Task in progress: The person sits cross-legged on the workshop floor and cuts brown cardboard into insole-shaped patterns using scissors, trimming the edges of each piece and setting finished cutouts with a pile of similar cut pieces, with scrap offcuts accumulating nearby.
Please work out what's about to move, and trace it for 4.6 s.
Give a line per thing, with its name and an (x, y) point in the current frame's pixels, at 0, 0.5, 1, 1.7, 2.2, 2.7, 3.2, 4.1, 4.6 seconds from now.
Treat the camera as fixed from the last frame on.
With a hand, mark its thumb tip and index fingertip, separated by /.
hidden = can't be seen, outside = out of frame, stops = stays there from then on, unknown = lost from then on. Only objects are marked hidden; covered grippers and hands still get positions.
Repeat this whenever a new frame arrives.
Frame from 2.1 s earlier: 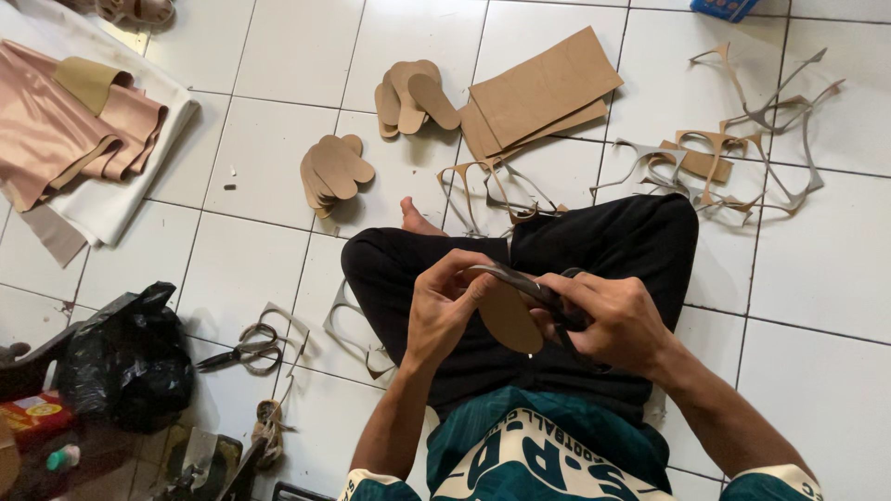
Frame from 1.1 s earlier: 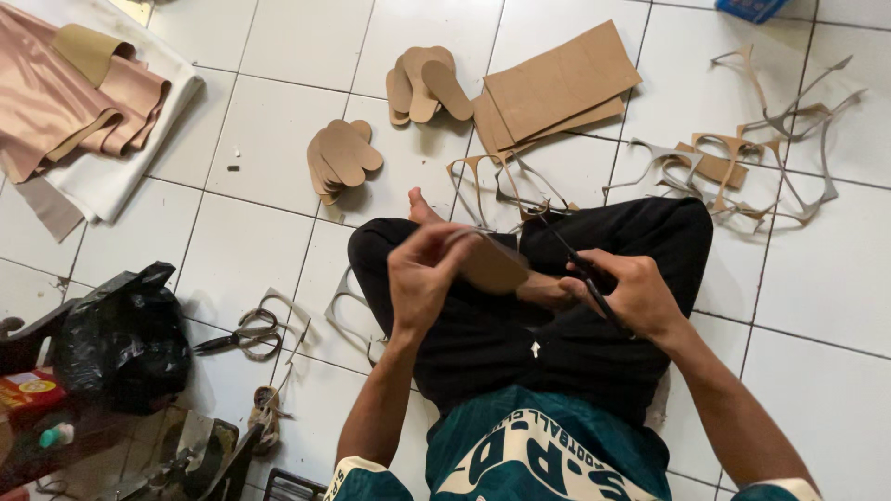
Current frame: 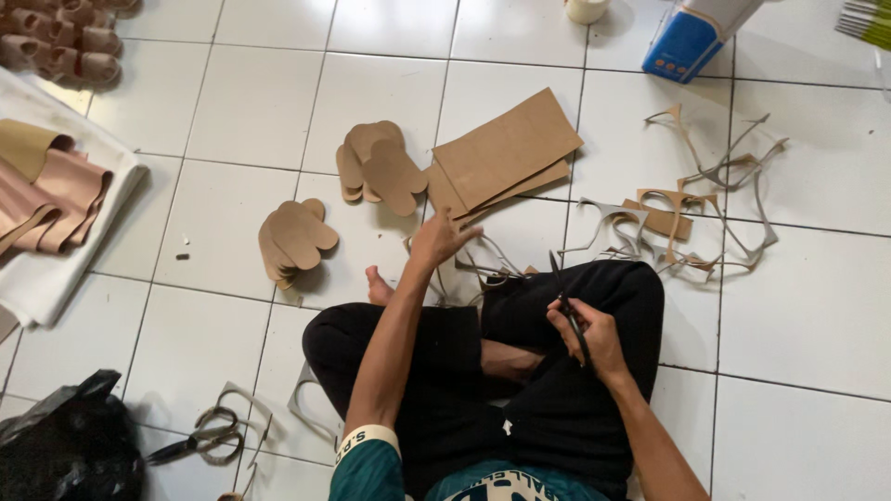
black scissors: (568, 309) (562, 317) (570, 310) (521, 354) (500, 368) (499, 352) (500, 348) (504, 358) (491, 354)
brown cardboard sheet with traced outlines: (507, 149) (507, 149) (507, 148) (442, 198) (335, 157) (465, 231) (484, 240) (500, 273) (499, 287)
bunch of thin cardboard offcuts: (465, 264) (718, 164) (713, 173) hidden hidden hidden hidden hidden hidden
left hand: (489, 220)/(458, 197) (724, 190)/(707, 109) (498, 185)/(423, 159) (400, 234)/(397, 215) (317, 267)/(298, 239) (405, 286)/(396, 256) (418, 308)/(392, 258) (434, 325)/(424, 290) (427, 314)/(418, 281)
right hand: (539, 302)/(541, 300) (533, 304)/(542, 304) (538, 297)/(544, 293) (501, 351)/(488, 350) (480, 373)/(474, 366) (482, 364)/(482, 327) (486, 362)/(476, 340) (488, 370)/(487, 363) (483, 368)/(477, 351)

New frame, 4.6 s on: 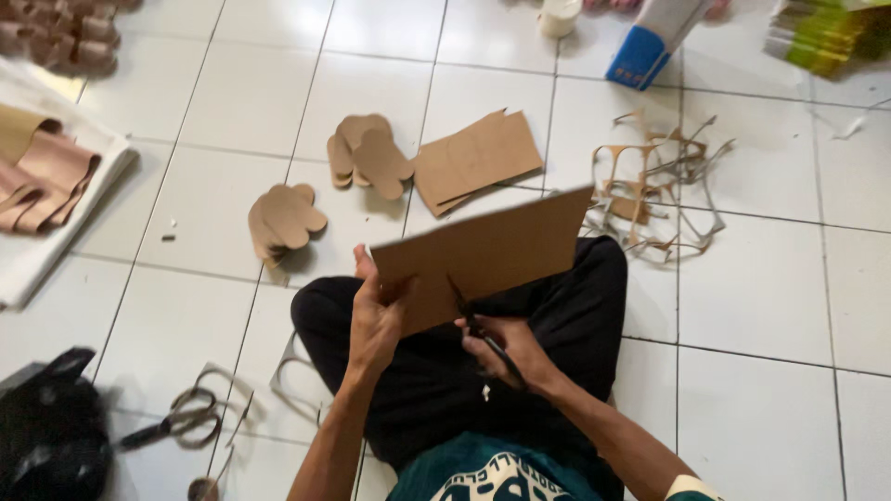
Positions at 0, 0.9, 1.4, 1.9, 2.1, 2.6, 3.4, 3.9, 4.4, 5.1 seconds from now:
black scissors: (473, 326) (492, 315) (499, 315) (503, 323) (505, 327) (501, 311) (495, 302) (495, 303) (497, 302) (497, 315)
brown cardboard sheet with traced outlines: (482, 257) (498, 227) (507, 238) (504, 241) (499, 241) (502, 256) (508, 275) (510, 279) (508, 279) (499, 291)
left hand: (414, 283)/(406, 254) (421, 260)/(419, 235) (433, 270)/(433, 244) (434, 269)/(435, 247) (430, 254)/(427, 243) (439, 272)/(440, 259) (449, 276)/(451, 274) (453, 280)/(456, 279) (459, 285)/(463, 281) (456, 296)/(461, 295)
right hand: (466, 338)/(460, 324) (474, 322)/(473, 308) (484, 329)/(487, 318) (475, 329)/(480, 315) (479, 327)/(479, 312) (479, 329)/(480, 316) (477, 328)/(481, 309) (477, 324)/(479, 306) (482, 319)/(479, 301) (484, 324)/(481, 317)

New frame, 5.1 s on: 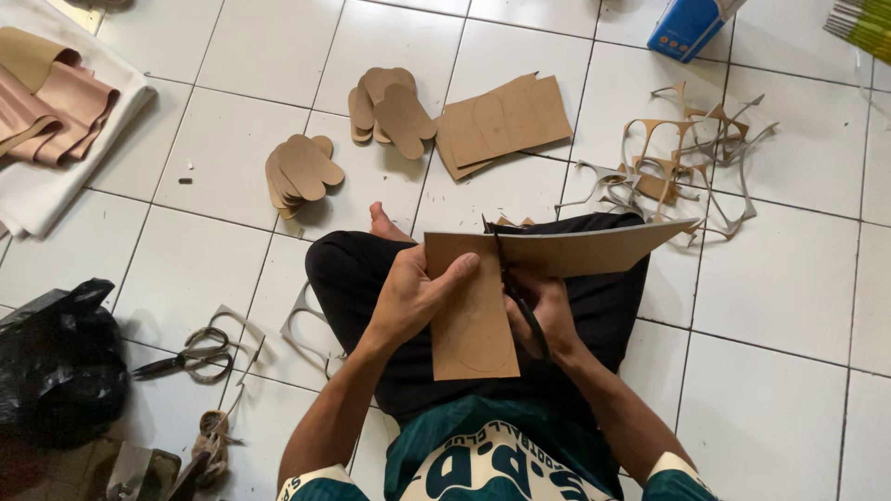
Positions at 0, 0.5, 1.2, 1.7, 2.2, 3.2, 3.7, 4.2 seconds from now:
black scissors: (510, 285) (510, 289) (512, 300) (487, 258) (479, 252) (494, 258) stops
brown cardboard sheet with traced outlines: (515, 260) (492, 274) (452, 285) (419, 220) (410, 231) (411, 236) (409, 227) (411, 223)
left hand: (471, 261)/(475, 261) (467, 264)/(467, 267) (455, 265)/(430, 265) (436, 210)/(427, 195) (436, 226)/(402, 202) (446, 236)/(378, 201) (442, 227)/(442, 211) (443, 222)/(444, 212)
right hand: (495, 293)/(493, 286) (496, 302)/(495, 292) (500, 308)/(503, 300) (462, 252)/(469, 247) (459, 254)/(460, 237) (469, 259)/(471, 243) (472, 263)/(476, 261) (469, 255)/(466, 246)

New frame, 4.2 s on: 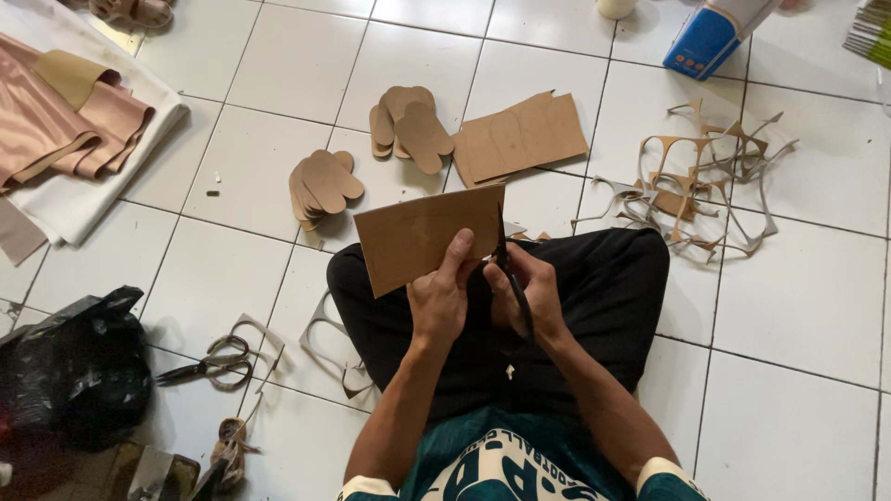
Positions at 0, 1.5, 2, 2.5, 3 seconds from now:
brown cardboard sheet with traced outlines: (430, 237) (438, 212) (441, 206) (446, 199) (449, 196)
right hand: (486, 269)/(483, 259) (483, 265)/(486, 265) (489, 275)/(486, 269) (491, 280)/(492, 277) (493, 283)/(495, 282)

